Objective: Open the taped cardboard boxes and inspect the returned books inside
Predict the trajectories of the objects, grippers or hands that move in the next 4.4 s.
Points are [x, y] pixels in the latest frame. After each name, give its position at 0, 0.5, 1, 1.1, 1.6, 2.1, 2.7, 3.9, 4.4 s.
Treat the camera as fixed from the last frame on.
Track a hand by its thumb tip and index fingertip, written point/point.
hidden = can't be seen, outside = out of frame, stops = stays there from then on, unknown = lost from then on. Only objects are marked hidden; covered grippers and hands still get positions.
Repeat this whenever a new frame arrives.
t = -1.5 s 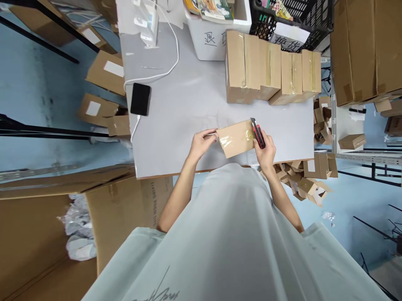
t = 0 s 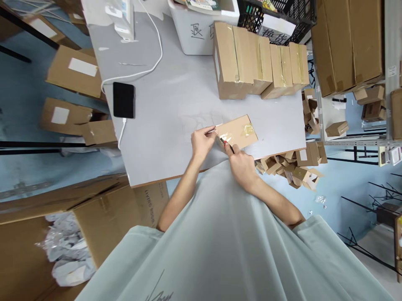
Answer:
red and black utility knife: [228, 146] [235, 158] [267, 142] [268, 141] [260, 136] [259, 133] [257, 134] [264, 142] [270, 130]
left hand: [216, 131]/[217, 127] [216, 131]/[216, 127] [243, 125]/[244, 119] [246, 121]/[247, 116] [247, 116]/[246, 115] [248, 116]/[247, 116] [248, 117]/[247, 116] [247, 117]/[247, 116] [254, 143]/[252, 113]
right hand: [235, 156]/[225, 143] [244, 170]/[234, 157] [267, 148]/[268, 136] [269, 147]/[269, 135] [265, 144]/[259, 131] [262, 144]/[254, 128] [259, 145]/[252, 129] [270, 155]/[263, 140] [270, 131]/[269, 124]

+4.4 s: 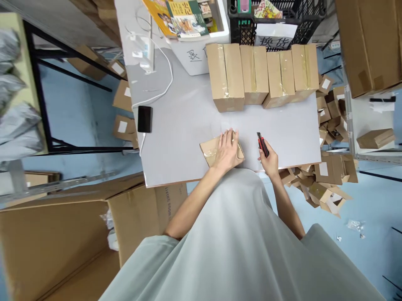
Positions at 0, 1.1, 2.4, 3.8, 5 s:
small taped cardboard box: [221, 151] [226, 146] [226, 147] [228, 146] [250, 142]
red and black utility knife: [263, 145] [259, 143] [220, 151] [271, 138] hidden
left hand: [243, 159]/[240, 129] [215, 164]/[197, 134] [214, 162]/[208, 138] [215, 160]/[206, 138] [245, 163]/[234, 126]
right hand: [261, 148]/[263, 139] [254, 146]/[261, 138] [219, 153]/[215, 148] [273, 140]/[269, 139] unknown

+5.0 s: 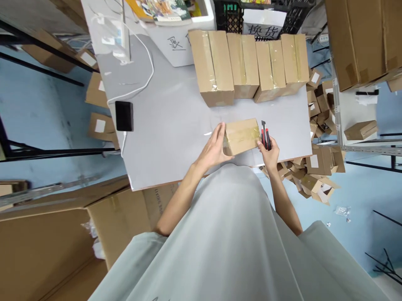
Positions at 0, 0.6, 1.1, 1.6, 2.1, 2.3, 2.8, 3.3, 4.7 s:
small taped cardboard box: [241, 137] [226, 142] [227, 143] [227, 143] [228, 144] [228, 143] [228, 143] [226, 144] [223, 142]
red and black utility knife: hidden [242, 141] [221, 152] [215, 156] [210, 155] [209, 155] [209, 159] [229, 168] [243, 139]
left hand: [237, 160]/[224, 121] [208, 149]/[206, 128] [203, 142]/[207, 131] [205, 138]/[208, 134] [206, 137]/[209, 134] [206, 138]/[209, 134] [205, 137]/[208, 132] [204, 139]/[207, 132] [236, 128]/[237, 123]

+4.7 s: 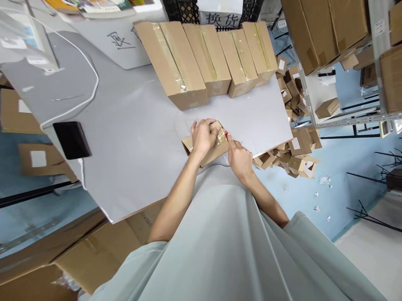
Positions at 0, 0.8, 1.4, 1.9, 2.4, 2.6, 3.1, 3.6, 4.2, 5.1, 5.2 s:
small taped cardboard box: [207, 145] [209, 143] [209, 143] [209, 146] [209, 140] [210, 141] [199, 148] [194, 137] [201, 145] [198, 136] [199, 136]
red and black utility knife: [228, 137] [234, 145] [249, 132] [251, 130] [250, 139] stops
left hand: [217, 128]/[218, 122] [217, 129]/[217, 123] [214, 127]/[212, 120] [185, 156]/[182, 153] [195, 147]/[192, 141] [186, 145]/[192, 147] [174, 160]/[172, 156] [181, 153]/[175, 148] [190, 165]/[184, 153] [201, 165]/[184, 148] [201, 164]/[185, 147]
right hand: [233, 149]/[227, 133] [239, 156]/[233, 143] [249, 136]/[249, 136] [242, 132]/[239, 128] [224, 139]/[224, 125] [203, 154]/[206, 137] [215, 146]/[219, 134] [221, 137]/[222, 135] [222, 148]/[216, 137] [208, 128]/[207, 110] [214, 124]/[213, 111]

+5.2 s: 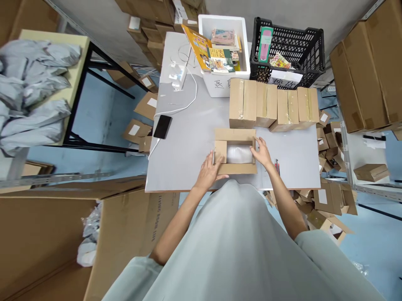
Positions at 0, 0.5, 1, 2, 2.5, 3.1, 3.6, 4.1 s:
book in white foam wrap: [239, 154] [239, 154] [239, 154] [239, 154] [238, 155] [237, 156] [236, 153] [214, 161]
left hand: [228, 175]/[223, 157] [229, 166]/[225, 159] [217, 168]/[215, 153] [233, 158]/[232, 149] unknown
right hand: [251, 148]/[254, 137] [258, 160]/[259, 154] [247, 168]/[254, 151] [246, 168]/[245, 153] [247, 168]/[245, 156] [248, 170]/[245, 155] [241, 167]/[249, 149] [231, 155]/[234, 148]

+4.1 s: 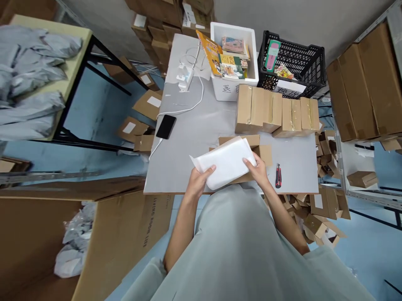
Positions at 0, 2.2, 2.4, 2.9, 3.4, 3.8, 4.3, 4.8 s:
small taped cardboard box: [245, 157] [295, 170] [310, 172] stops
book in white foam wrap: [226, 163] [200, 163] [200, 163] [200, 163] [201, 164] [223, 165] [240, 164] [250, 165]
left hand: [216, 166]/[212, 159] [295, 153]/[291, 152] [272, 154]/[268, 152] [189, 166]/[188, 164] [198, 164]/[193, 163] [222, 164]/[217, 162] [234, 163]/[234, 162] [244, 166]/[241, 162]

